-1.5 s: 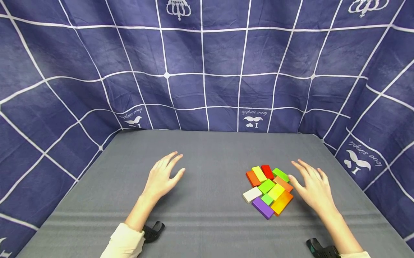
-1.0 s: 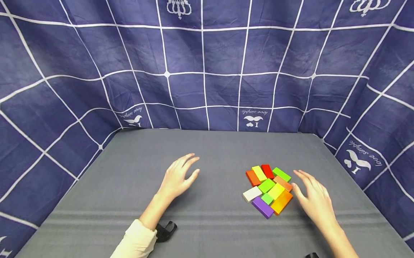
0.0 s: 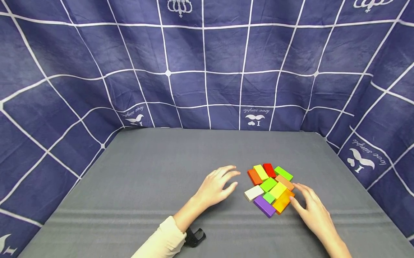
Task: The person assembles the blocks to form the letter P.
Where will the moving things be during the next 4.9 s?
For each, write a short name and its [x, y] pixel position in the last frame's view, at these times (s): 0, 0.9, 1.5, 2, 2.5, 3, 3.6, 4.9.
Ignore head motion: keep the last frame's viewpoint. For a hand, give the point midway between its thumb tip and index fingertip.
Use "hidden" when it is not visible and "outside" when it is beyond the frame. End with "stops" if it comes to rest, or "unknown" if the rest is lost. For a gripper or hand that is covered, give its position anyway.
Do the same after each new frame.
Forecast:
white block: [254, 193] [254, 193] [249, 196] [249, 197] [248, 200] [242, 193] [218, 183] [216, 184]
long yellow-orange block: [283, 201] [283, 201] [283, 201] [284, 202] [286, 203] [288, 204] [289, 200] [240, 199]
left hand: [237, 181] [250, 205] [244, 208] [248, 204] [248, 206] [242, 198] [217, 188] [215, 188]
right hand: [291, 193] [277, 205] [278, 205] [279, 206] [280, 206] [282, 207] [283, 203] [234, 205]

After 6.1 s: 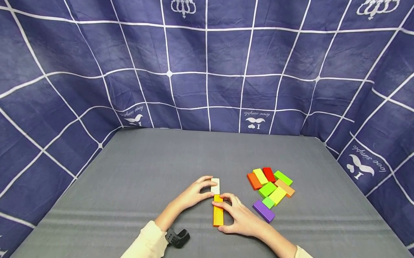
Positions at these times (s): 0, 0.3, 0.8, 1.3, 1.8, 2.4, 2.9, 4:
right hand: [213, 219] [214, 218] [215, 209] [217, 207] [217, 207] [217, 207] stops

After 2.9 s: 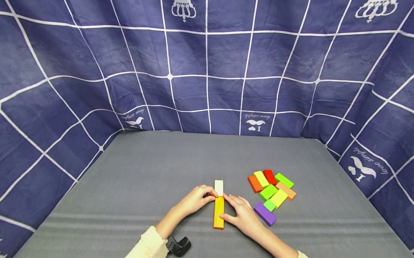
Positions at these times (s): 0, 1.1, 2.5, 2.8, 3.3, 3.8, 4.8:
dark orange block: [255, 183] [255, 183] [251, 184] [242, 189] [234, 185] [230, 169] [218, 173]
left hand: [214, 201] [211, 201] [221, 203] [220, 207] [221, 211] [220, 210] unknown
right hand: [219, 209] [219, 207] [249, 191] [241, 197] [233, 190] [227, 173] [216, 178]

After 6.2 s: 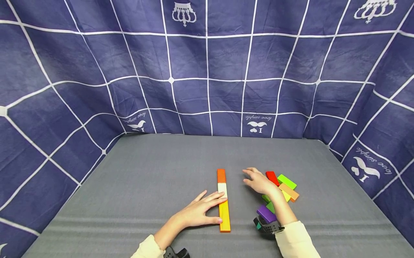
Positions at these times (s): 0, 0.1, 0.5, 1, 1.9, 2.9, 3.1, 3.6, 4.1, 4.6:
light yellow block: [261, 182] [261, 182] [259, 183] [240, 182] [232, 164] [221, 163] [221, 163] [223, 163] stops
right hand: [242, 177] [247, 178] [258, 182] [238, 184] [232, 169] [219, 171] [218, 171] [221, 171] [224, 171] [226, 171]

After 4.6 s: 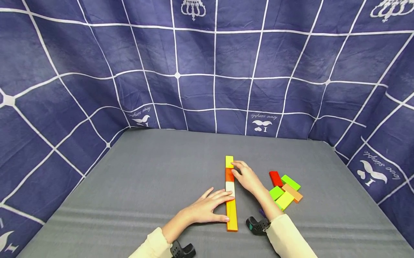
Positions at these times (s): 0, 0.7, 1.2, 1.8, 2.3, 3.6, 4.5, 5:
purple block: [265, 214] [265, 214] [270, 216] [249, 196] [245, 178] [242, 158] [231, 149] [230, 150]
right hand: [230, 169] [265, 193] [270, 220] [249, 202] [244, 182] [239, 164] [228, 157] [227, 158]

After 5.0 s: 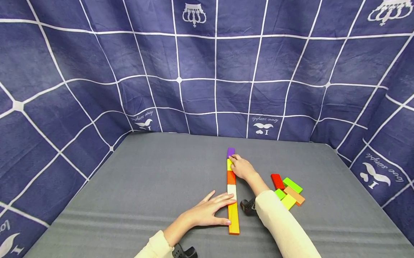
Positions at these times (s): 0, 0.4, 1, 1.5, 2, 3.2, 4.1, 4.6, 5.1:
white block: [232, 192] [232, 192] [232, 192] [233, 197] [235, 201] [236, 204] stops
long yellow-orange block: [234, 217] [234, 217] [234, 217] [235, 223] [236, 229] [237, 233] stops
dark orange block: [232, 178] [232, 178] [232, 178] [233, 181] [234, 185] stops
light yellow block: [230, 165] [230, 165] [230, 165] [231, 168] [233, 170] stops
purple block: [231, 153] [230, 153] [230, 154] [231, 155] [232, 158] stops
red block: [278, 181] [278, 181] [278, 181] [278, 181] [278, 181] [278, 181] [278, 181] [277, 181] [264, 177]
right hand: [228, 161] [229, 162] [229, 163] [230, 165] [231, 169] [233, 172] [266, 186] [277, 188] [263, 184]

